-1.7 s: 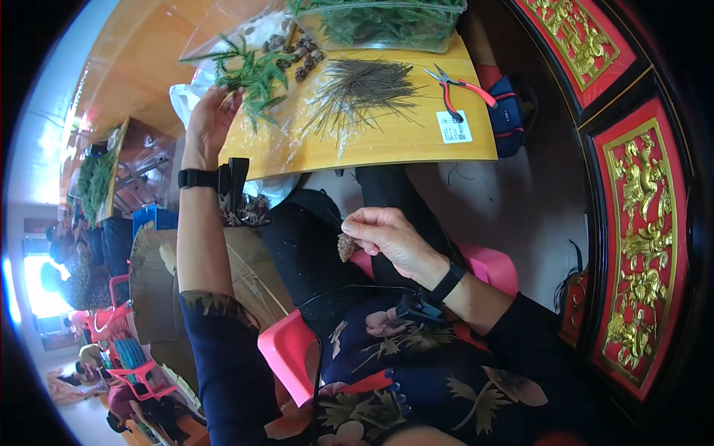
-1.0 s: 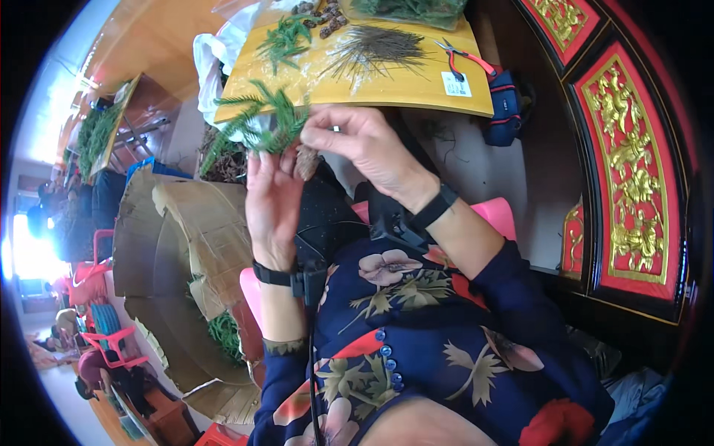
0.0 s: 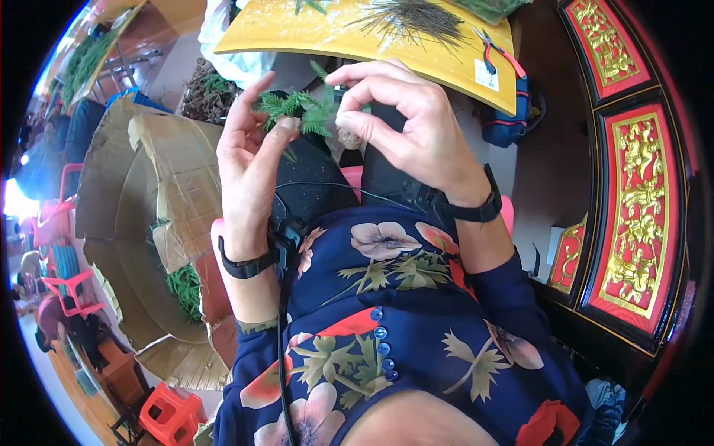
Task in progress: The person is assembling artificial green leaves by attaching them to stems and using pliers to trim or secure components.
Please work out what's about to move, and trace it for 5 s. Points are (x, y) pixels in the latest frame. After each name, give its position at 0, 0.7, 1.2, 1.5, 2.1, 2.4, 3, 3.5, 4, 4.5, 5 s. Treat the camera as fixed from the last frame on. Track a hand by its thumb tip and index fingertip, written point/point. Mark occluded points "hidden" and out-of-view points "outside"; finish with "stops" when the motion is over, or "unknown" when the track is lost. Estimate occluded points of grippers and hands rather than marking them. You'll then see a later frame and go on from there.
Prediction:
green artificial fir sprig: (297, 110) (316, 115) (309, 115) (311, 116) (314, 105) (297, 103) (308, 106) (319, 112) (309, 104) (311, 101) (315, 108)
small brown pine cone with wire stem: (350, 136) (344, 145) (344, 150) (344, 154) (323, 147) (316, 127) (312, 144) (325, 146) (323, 144) (321, 141) (319, 138)
left hand: (289, 114)/(279, 81) (272, 109)/(287, 103) (299, 118)/(293, 112) (305, 120)/(296, 115) (296, 114)/(303, 104) (272, 113)/(281, 100) (287, 116)/(293, 106) (308, 121)/(311, 110) (293, 116)/(292, 105) (311, 123)/(307, 107) (303, 120)/(302, 106)
right hand: (350, 120)/(352, 115) (344, 116)/(349, 113) (341, 121)/(348, 118) (342, 125)/(349, 118) (330, 132)/(338, 118) (321, 140)/(323, 115) (325, 125)/(329, 105) (331, 117)/(330, 117) (324, 135)/(325, 123) (331, 137)/(334, 143) (334, 124)/(339, 92)

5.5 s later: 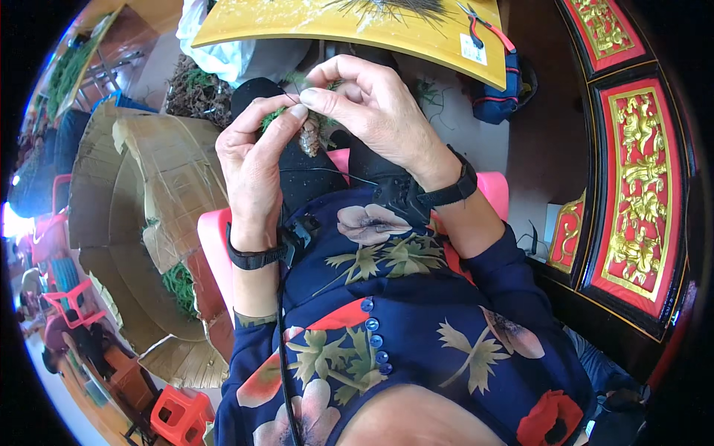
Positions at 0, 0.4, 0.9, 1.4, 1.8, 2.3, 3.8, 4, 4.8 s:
green artificial fir sprig: (306, 111) (330, 132) (331, 138) (328, 149) (330, 134) (306, 170) (308, 153) (309, 142) (297, 107)
small brown pine cone with wire stem: (310, 137) (314, 147) (309, 151) (305, 160) (312, 146) (263, 173) (261, 159) (269, 159) hidden
left hand: (298, 114)/(298, 97) (303, 120)/(310, 112) (301, 120)/(308, 114) (306, 131)/(312, 121) (309, 116)/(311, 107) (272, 134)/(292, 128) (265, 113)/(280, 114) (270, 115)/(282, 119) (274, 103)/(277, 93)
right hand: (312, 98)/(311, 93) (313, 103)/(310, 98) (318, 109)/(311, 104) (316, 121)/(306, 114) (317, 111)/(302, 84) (301, 124)/(280, 117) (299, 91)/(280, 83) (306, 93)/(282, 91) (367, 30)/(379, 26)

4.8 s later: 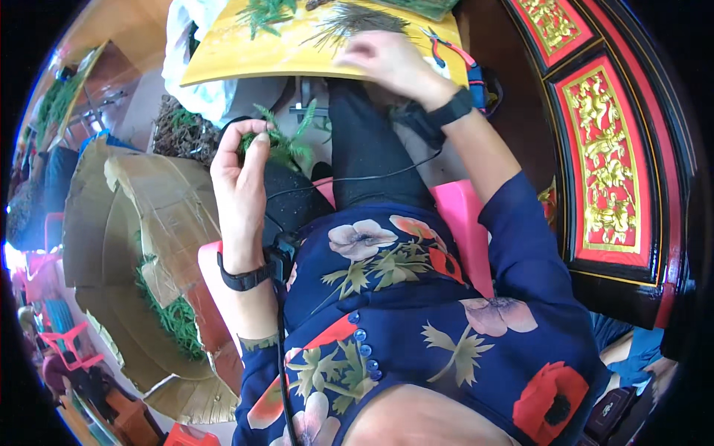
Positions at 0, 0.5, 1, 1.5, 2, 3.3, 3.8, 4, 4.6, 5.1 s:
green artificial fir sprig: (284, 139) (286, 150) (276, 143) (265, 142) (267, 141) (266, 146) (265, 145) (264, 144) (265, 143) (246, 148)
red-handled needle-nose pliers: (443, 47) (439, 43) (438, 46) (321, 94) (278, 131) (284, 135) (279, 125) (272, 125) (270, 124) (235, 118)
left hand: (265, 136)/(267, 128) (259, 134)/(259, 127) (260, 138)/(255, 130) (245, 136)/(240, 132) (245, 135)/(241, 124) (241, 137)/(239, 129) (237, 138)/(236, 130) (235, 137)/(236, 129) (233, 135)/(236, 130) (219, 138)/(223, 133)
right hand: (340, 64)/(350, 59) (431, 58)/(448, 48) (435, 54)/(453, 48) (336, 113)/(336, 97) (304, 151)/(299, 131) (306, 151)/(320, 130) (306, 137)/(313, 116) (299, 138)/(313, 115) (306, 130)/(306, 107) (279, 88)/(281, 69)

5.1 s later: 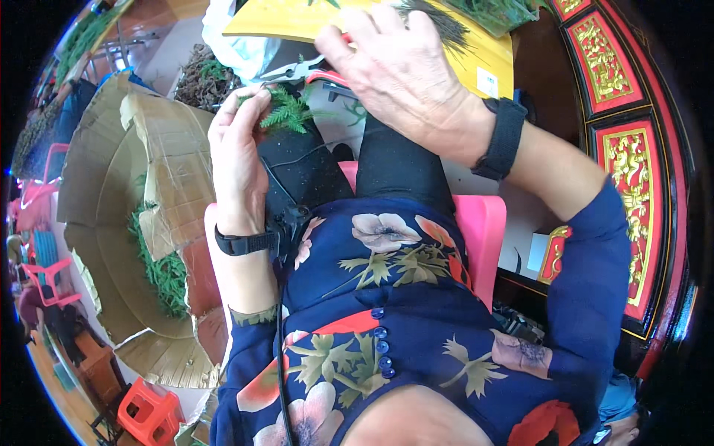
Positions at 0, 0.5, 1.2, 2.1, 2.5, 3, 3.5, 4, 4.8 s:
green artificial fir sprig: (283, 110) (298, 104) (310, 108) (309, 102) (311, 92) (320, 90) outside outside hidden
small brown pine cone with wire stem: hidden hidden hidden (279, 112) (292, 106) (292, 98) hidden hidden hidden
red-handled needle-nose pliers: (320, 69) (337, 88) (341, 91) (351, 82) (357, 78) (367, 73) outside (503, 66) (497, 61)
left hand: (262, 92)/(268, 88) (274, 94)/(270, 84) (285, 100)/(277, 88) (277, 100)/(276, 70) (283, 93)/(279, 65) (291, 102)/(279, 78) (308, 112)/(292, 83) (312, 112)/(296, 83) (334, 27)/(322, 21)
right hand: (346, 57)/(355, 39) (363, 123)/(349, 99) (373, 119)/(350, 100) (368, 105)/(365, 82) (375, 100)/(370, 76) (376, 96)/(384, 81) outside/(491, 8) (482, 68)/(504, 77) (427, 43)/(437, 48)

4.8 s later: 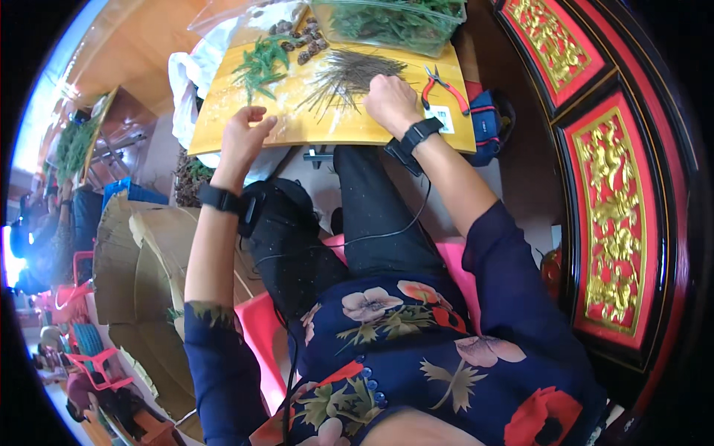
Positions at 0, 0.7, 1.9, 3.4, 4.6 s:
small brown pine cone: hidden hidden (220, 156) (294, 197) (262, 233)
thin brown wire: hidden hidden (344, 70) (325, 181) (261, 240)
left hand: (273, 120)/(263, 114) (307, 61)/(303, 55) (224, 160)/(214, 141) (292, 199)/(296, 169) (270, 240)/(249, 212)
right hand: (365, 96)/(377, 95) (367, 76)/(371, 69) (352, 68)/(352, 70) (339, 179)/(346, 178) (301, 237)/(298, 235)

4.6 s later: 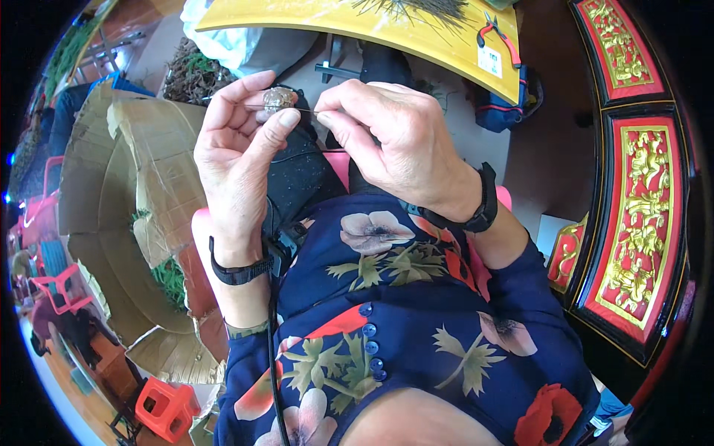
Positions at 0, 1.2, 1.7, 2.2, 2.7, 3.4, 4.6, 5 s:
small brown pine cone: (279, 103) (282, 110) (289, 125) (297, 146) (296, 133) (299, 126) (296, 130) (291, 123)
thin brown wire: (279, 107) (288, 110) (284, 118) (298, 131) (297, 120) hidden (297, 121) (293, 114)
left hand: (289, 113)/(269, 75) (266, 111)/(278, 83) (257, 123)/(290, 99) (272, 132)/(300, 120) (284, 128)/(311, 115) (298, 111)/(316, 116) (290, 123)/(309, 127) (297, 119)/(308, 124)
right hand: (333, 117)/(332, 110) (330, 104)/(333, 101) (327, 106)/(329, 99) (333, 121)/(338, 112) (323, 110)/(318, 96) (297, 100)/(295, 101) (324, 106)/(299, 107) (318, 104)/(301, 101)

